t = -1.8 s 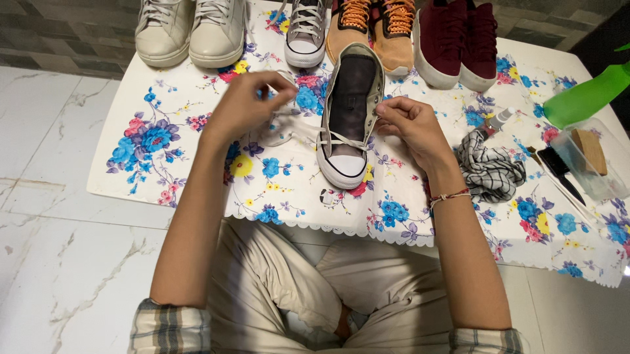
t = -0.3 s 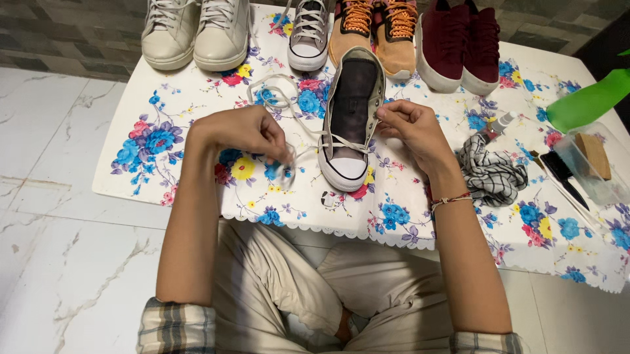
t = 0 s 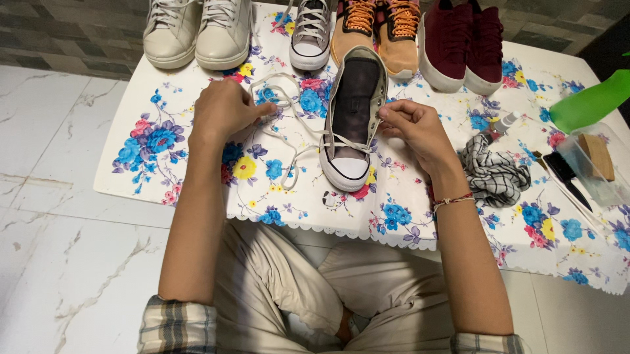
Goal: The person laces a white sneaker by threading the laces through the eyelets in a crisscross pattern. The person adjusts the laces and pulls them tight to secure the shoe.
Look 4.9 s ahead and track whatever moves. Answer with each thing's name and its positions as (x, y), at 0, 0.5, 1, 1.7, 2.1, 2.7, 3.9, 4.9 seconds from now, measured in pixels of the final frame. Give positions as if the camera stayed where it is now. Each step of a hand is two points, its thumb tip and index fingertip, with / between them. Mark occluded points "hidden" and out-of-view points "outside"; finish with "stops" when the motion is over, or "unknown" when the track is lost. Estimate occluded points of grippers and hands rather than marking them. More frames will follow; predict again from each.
white shoelace: (295, 128) (288, 130) (289, 127) (303, 129) (307, 140) (279, 113) (278, 117) (343, 142)
left hand: (273, 112)/(254, 120) (246, 107)/(238, 104) (249, 99)/(247, 101) (298, 92)/(301, 91) (320, 121)/(320, 111) (357, 128)/(363, 121) (364, 141)/(360, 138) (340, 116)/(326, 115)
right hand: (380, 111)/(380, 111) (387, 100)/(379, 111) (395, 94)/(381, 111) (395, 93)/(379, 113) (378, 109)/(376, 114) (373, 132)/(373, 131) (379, 135)/(375, 129) (442, 100)/(439, 89)

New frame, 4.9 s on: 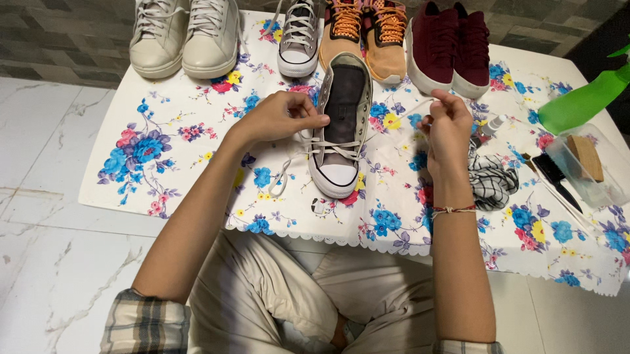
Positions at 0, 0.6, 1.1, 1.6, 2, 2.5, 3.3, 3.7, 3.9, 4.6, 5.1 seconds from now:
left hand: (328, 122)/(315, 122) (327, 119)/(321, 106) (326, 119)/(321, 106) (326, 118)/(320, 105) (326, 118)/(320, 106) (326, 118)/(319, 106) (326, 118)/(319, 106) (325, 119)/(319, 107) (324, 117)/(318, 107) (324, 119)/(319, 108) (317, 114)/(314, 118)
right hand: (431, 105)/(428, 94) (372, 142)/(366, 139) (402, 113)/(401, 115) (411, 111)/(408, 110) (369, 142)/(366, 143) (398, 110)/(396, 116) (412, 105)/(407, 99) (369, 143)/(366, 138) (379, 134)/(377, 132) (403, 107)/(393, 110) (415, 114)/(406, 109)

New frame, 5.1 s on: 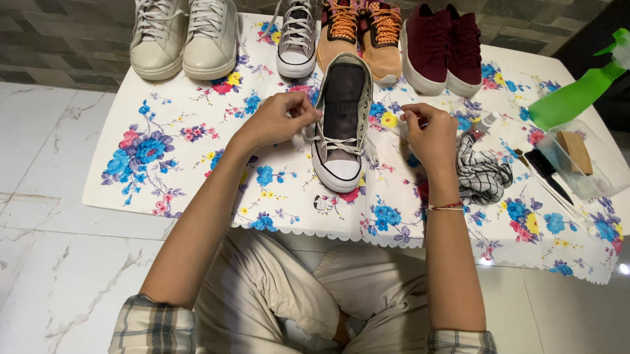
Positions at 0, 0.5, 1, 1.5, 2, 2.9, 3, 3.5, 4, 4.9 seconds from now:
white shoelace: (341, 144) (338, 144) (333, 144) (328, 143) (327, 142) (344, 145) (345, 145) (355, 146) stops
left hand: (317, 115)/(314, 118) (256, 76)/(250, 84) (245, 129)/(258, 128) (255, 84)/(260, 90) (289, 78)/(295, 73) (351, 114)/(352, 111) (352, 117)/(351, 114) (356, 129)/(351, 129) (359, 129)/(351, 132) (361, 126)/(360, 124)
right hand: (411, 113)/(403, 109) (410, 115)/(401, 112) (406, 114)/(398, 110) (404, 113)/(395, 111) (395, 109)/(388, 110) (366, 128)/(367, 128) stops

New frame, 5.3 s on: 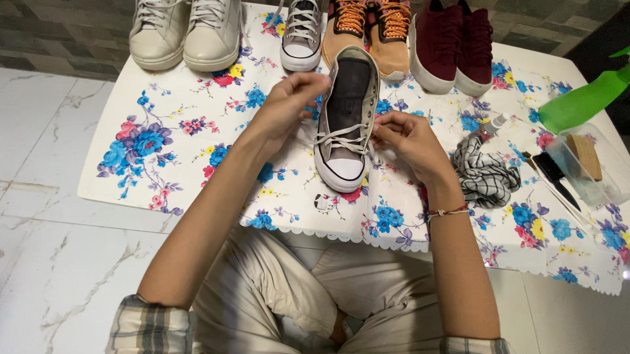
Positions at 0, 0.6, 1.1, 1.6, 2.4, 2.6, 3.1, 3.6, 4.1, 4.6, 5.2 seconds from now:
left hand: (326, 79)/(322, 82) (335, 113)/(328, 88) (333, 113)/(327, 88) (328, 105)/(327, 89) (332, 110)/(325, 99) stops
right hand: (372, 129)/(370, 129) (393, 114)/(389, 113) (436, 100)/(432, 98) (409, 101)/(407, 90) (378, 123)/(379, 119) (393, 114)/(392, 111) (416, 106)/(416, 98) (373, 128)/(371, 123) (398, 111)/(400, 109) (404, 107)/(406, 107) (405, 98)/(404, 94)

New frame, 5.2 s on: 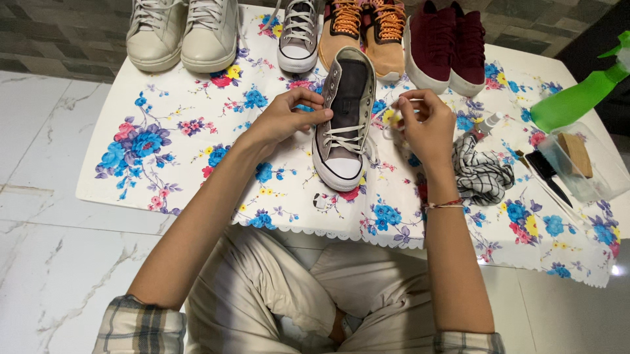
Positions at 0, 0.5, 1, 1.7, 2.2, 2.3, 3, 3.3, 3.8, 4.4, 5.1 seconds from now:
white shoelace: (346, 138) (348, 138) (351, 138) (347, 138) (346, 139) (346, 140) (330, 137) (328, 137) (324, 138) (341, 137) (337, 135)
left hand: (331, 115)/(322, 101) (331, 115)/(322, 104) (332, 117)/(322, 103) (331, 116)/(320, 105) (330, 117)/(320, 105) (330, 115)/(320, 109) (319, 117)/(321, 120) (314, 118)/(320, 118) (313, 118)/(319, 120) (313, 122)/(310, 108) (260, 61)/(250, 51)
right hand: (402, 100)/(401, 95) (407, 96)/(391, 83) (449, 112)/(447, 110) (429, 115)/(427, 114) (387, 125)/(387, 117) (376, 127)/(375, 117) (337, 122)/(335, 118) (335, 122)/(334, 122) (328, 123)/(327, 122) (363, 102)/(367, 106) (364, 110)/(371, 116)

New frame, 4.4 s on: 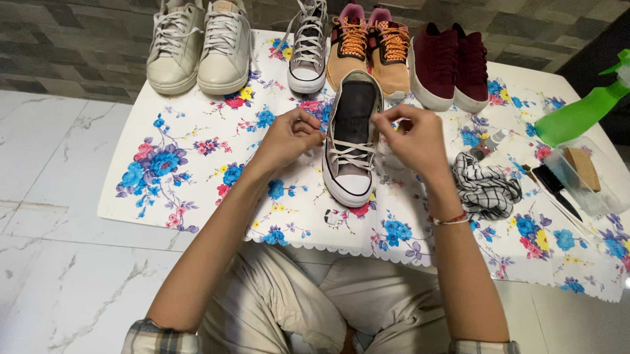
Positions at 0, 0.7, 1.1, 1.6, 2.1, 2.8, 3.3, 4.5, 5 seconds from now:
left hand: (323, 140)/(320, 127) (273, 84)/(263, 75) (236, 78)/(224, 71) (319, 128)/(322, 121) (322, 137)/(323, 134) (240, 87)/(239, 82) (274, 108)/(272, 88) (322, 136)/(318, 136) (321, 137)/(318, 136)
right hand: (371, 121)/(375, 125) (372, 128)/(379, 134) (373, 129)/(380, 134) (373, 130)/(379, 136) (376, 128)/(377, 138) (377, 129)/(377, 137) (377, 129)/(376, 136) (375, 175)/(373, 162) (377, 171)/(377, 162)

